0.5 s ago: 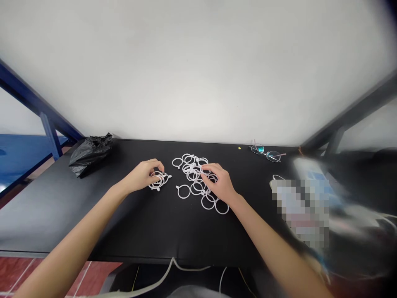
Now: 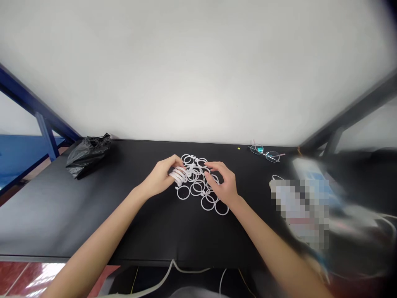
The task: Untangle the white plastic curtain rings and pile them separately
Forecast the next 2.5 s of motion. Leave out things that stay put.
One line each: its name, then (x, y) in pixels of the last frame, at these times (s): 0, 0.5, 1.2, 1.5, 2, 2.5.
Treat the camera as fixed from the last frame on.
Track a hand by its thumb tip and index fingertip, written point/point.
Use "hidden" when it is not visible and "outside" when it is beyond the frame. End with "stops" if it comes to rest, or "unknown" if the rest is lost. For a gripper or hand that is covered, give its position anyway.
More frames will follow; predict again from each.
bunch of white curtain rings: (178, 175) (179, 186) (181, 192) (183, 192) (160, 174) (172, 192)
left hand: (180, 171)/(182, 170) (192, 169)/(201, 173) (197, 175)/(205, 181) (195, 178)/(196, 189) (177, 162)/(179, 164) (188, 188)/(190, 171)
right hand: (207, 173)/(205, 166) (186, 202)/(186, 187) (181, 202)/(184, 202) (179, 202)/(183, 203) (184, 196)/(185, 199) (190, 194)/(186, 195)

